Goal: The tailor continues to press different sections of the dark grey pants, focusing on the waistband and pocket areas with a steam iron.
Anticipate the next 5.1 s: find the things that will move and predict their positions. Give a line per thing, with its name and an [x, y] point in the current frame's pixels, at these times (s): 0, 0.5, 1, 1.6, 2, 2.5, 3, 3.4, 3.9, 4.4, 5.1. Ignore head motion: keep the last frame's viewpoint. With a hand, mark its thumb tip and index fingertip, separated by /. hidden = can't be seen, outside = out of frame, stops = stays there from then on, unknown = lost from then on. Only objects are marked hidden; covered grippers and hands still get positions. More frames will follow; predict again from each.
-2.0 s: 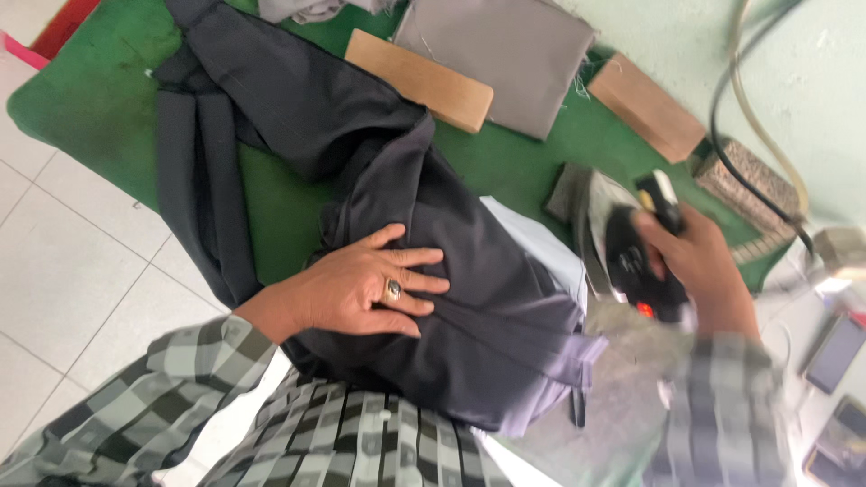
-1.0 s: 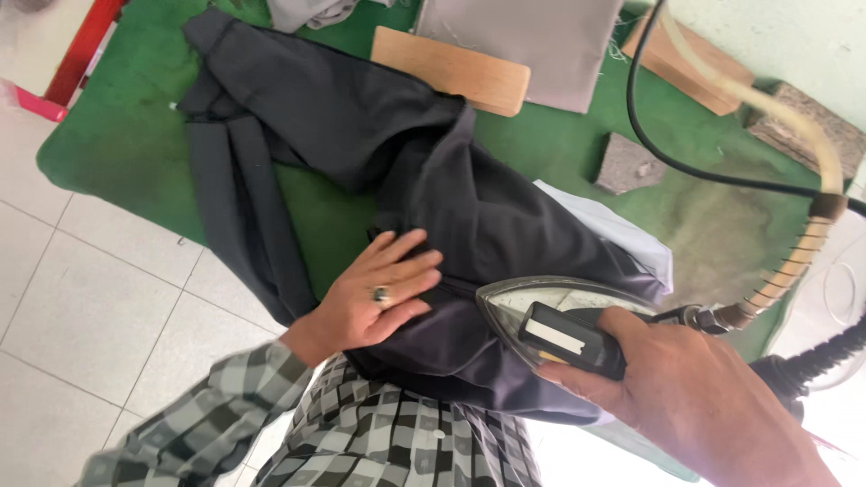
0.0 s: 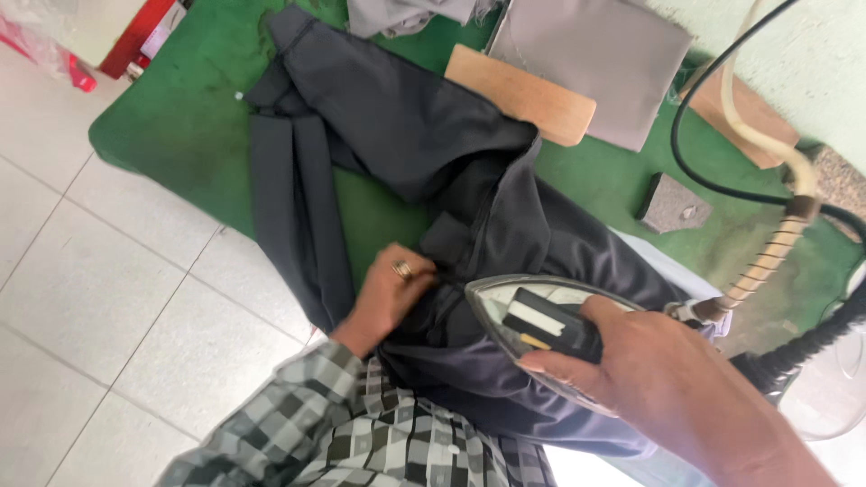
steam iron with black handle: [566, 331] [512, 308] [700, 389] [734, 412] [679, 365] [672, 399] [528, 327] [551, 337] [706, 409] [795, 445] outside
dark grey pants: [494, 250] [478, 235] [479, 252] [477, 253] [495, 246] stops
light wooden clapper block: [521, 93] [521, 93] [521, 93] [521, 93] [521, 93] [521, 93] [521, 93] [521, 93] [521, 93] [680, 92] [701, 388]
left hand: [434, 281]/[434, 276] [427, 388]/[413, 398] [453, 255]/[470, 228] [441, 245]/[426, 278] [563, 362]/[572, 262] [535, 388]/[544, 266] [289, 292]/[289, 222] [421, 323]/[437, 247] [608, 168]/[616, 149] [683, 140]/[762, 53] [751, 461]/[808, 430]
right hand: [527, 363]/[591, 321] [453, 339]/[530, 328] [672, 427]/[749, 434] [727, 456]/[767, 445] [663, 370]/[708, 403] [648, 439]/[722, 442] [459, 324]/[554, 353] [502, 368]/[565, 354] [679, 455]/[742, 460] [805, 443]/[822, 465] outside

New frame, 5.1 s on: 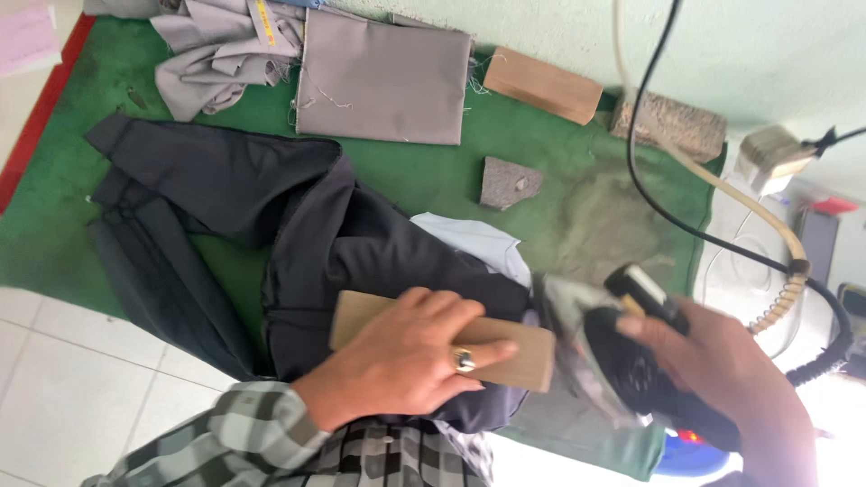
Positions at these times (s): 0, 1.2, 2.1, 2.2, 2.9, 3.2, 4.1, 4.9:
steam iron with black handle: [625, 352] [534, 219] stops
dark grey pants: [338, 257] [338, 257] [351, 291] [344, 281] [395, 297] [372, 303] [360, 288] [356, 287]
light wooden clapper block: [442, 341] [265, 181] [354, 146] stops
left hand: [479, 395]/[514, 351] [305, 194]/[310, 173] [271, 252]/[273, 261] [211, 240]/[211, 262] [311, 452]/[295, 419] outside [285, 300]/[282, 292] [319, 352]/[324, 338]
right hand: [622, 325]/[667, 367] [556, 338]/[564, 333] [509, 329]/[513, 387] [519, 329]/[513, 384] [530, 375]/[520, 373] [556, 327]/[556, 316] [331, 347]/[340, 326] [348, 355]/[344, 337]

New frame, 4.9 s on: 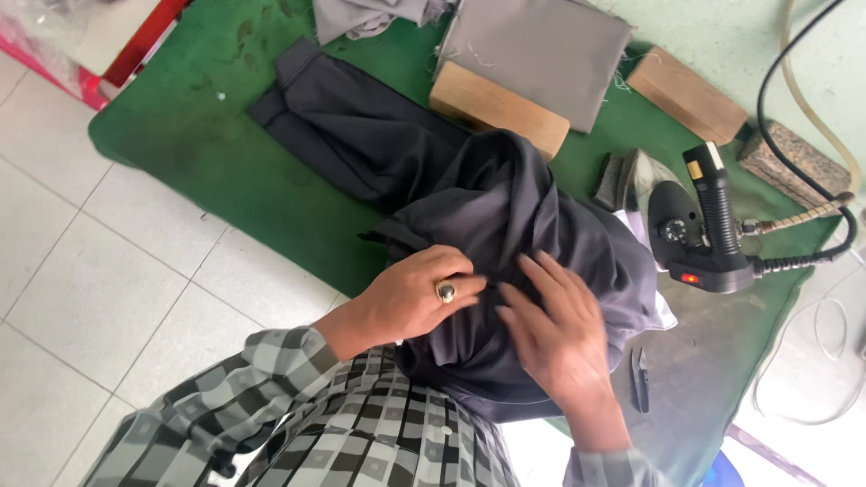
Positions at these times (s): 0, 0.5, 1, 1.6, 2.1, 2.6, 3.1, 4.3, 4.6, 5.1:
steam iron with black handle: [685, 226] [685, 226] [685, 226] [684, 218] [706, 352] [571, 335] [577, 339] [494, 293] [503, 297] [496, 282]
dark grey pants: [487, 250] [496, 253] [500, 250] [495, 244] [495, 244] [495, 244] [480, 246] [477, 239] [480, 234] [483, 233]
left hand: [479, 302]/[483, 290] [490, 327]/[494, 300] [500, 343]/[510, 294] [504, 332]/[510, 292] [487, 348]/[502, 299] [461, 330]/[464, 250] [388, 248]/[383, 226] [363, 231]/[357, 272] [395, 222]/[405, 230] [400, 217]/[367, 246]
right hand: [502, 313]/[503, 295] [580, 393]/[626, 336] [515, 330]/[519, 301] [675, 196]/[690, 223] [740, 347]/[775, 347] [545, 362]/[601, 349] [558, 362]/[614, 365] [469, 315]/[534, 308] [483, 327]/[549, 314] [469, 307]/[531, 307]

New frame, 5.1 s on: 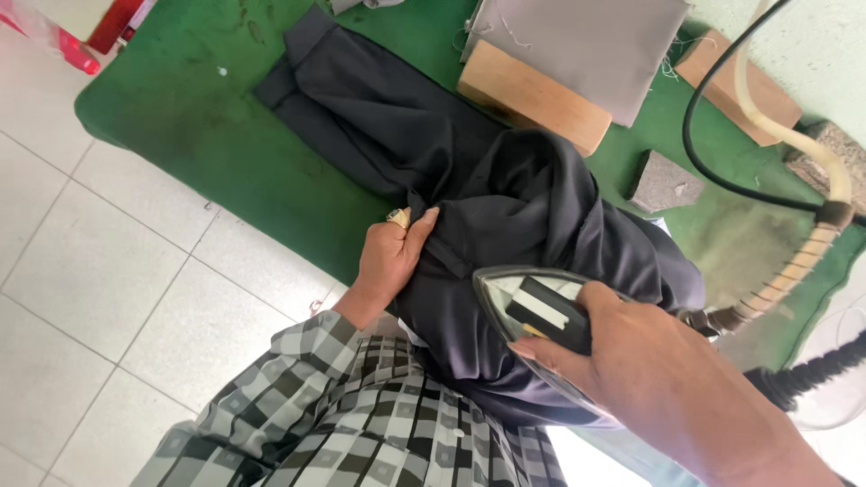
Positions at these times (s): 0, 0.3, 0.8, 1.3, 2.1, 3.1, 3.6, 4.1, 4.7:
steam iron with black handle: [558, 325] [595, 353] [548, 318] [662, 391] [707, 432] [616, 367] [861, 404] [741, 242] [730, 229]
dark grey pants: [514, 237] [513, 240] [507, 235] [507, 245] [527, 251] stops
light wooden clapper block: [533, 96] [533, 96] [533, 96] [533, 96] [533, 96] [533, 96] [533, 96] [539, 98] [540, 305]
left hand: [433, 225]/[396, 255] [433, 223]/[404, 256] [431, 222]/[401, 262] [427, 223]/[397, 203] [498, 343]/[509, 246] [528, 300]/[532, 222] [528, 295]/[537, 206] [536, 133]/[577, 94] [534, 340]/[571, 317]
right hand: [525, 350]/[592, 350] [568, 378]/[631, 378] [510, 336]/[586, 354] [638, 406]/[698, 393] [688, 452]/[747, 437] [586, 394]/[646, 391] outside [740, 222]/[765, 220] [714, 258]/[754, 252]

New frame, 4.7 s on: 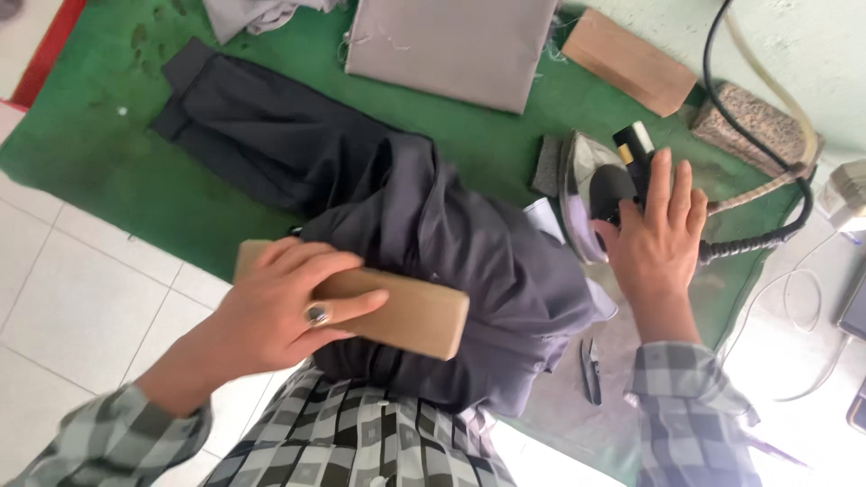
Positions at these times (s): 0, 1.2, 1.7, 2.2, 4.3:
steam iron with black handle: [612, 200] [410, 271] stops
dark grey pants: [413, 243] [400, 266] [400, 274] [395, 313] [364, 257]
light wooden clapper block: [355, 298] [319, 105] [264, 118] stops
left hand: [355, 333]/[385, 306] [330, 131]/[348, 95] [348, 393]/[345, 381] [145, 272]/[152, 288] [272, 311]/[287, 305]
right hand: [598, 232]/[630, 221] [561, 372]/[541, 363] [569, 386]/[512, 344] unknown

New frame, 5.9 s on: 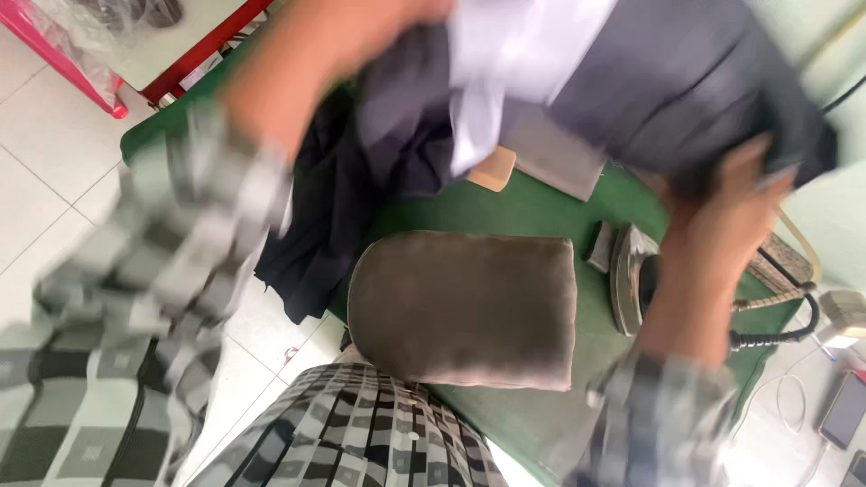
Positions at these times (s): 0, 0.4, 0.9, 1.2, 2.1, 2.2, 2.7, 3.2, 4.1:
steam iron with black handle: [639, 281] [639, 281] [639, 281] [639, 281] [639, 281] [639, 281] [639, 281] [678, 281] [557, 357]
dark grey pants: [528, 95] [478, 193] [462, 243] [461, 242] [457, 234] [460, 230] [479, 224] [470, 221] [470, 221]
grey-brown pressing cushion: [463, 308] [463, 308] [463, 308] [463, 308] [463, 308] [445, 351] [472, 345] stops
left hand: [446, 16]/[428, 30] [411, 220]/[395, 170] [376, 244]/[379, 246] [408, 337]/[417, 319] [404, 316]/[406, 303] [439, 330]/[459, 306] [462, 284]/[482, 237] [439, 293]/[454, 261] [461, 352]/[470, 320]
right hand: [760, 143]/[780, 128] [626, 301]/[633, 284] [654, 371]/[663, 367] [498, 345]/[526, 298] [527, 330]/[541, 289] [519, 322]/[536, 279] [560, 340]/[591, 305] [677, 280]/[723, 266] [540, 378]/[586, 382]

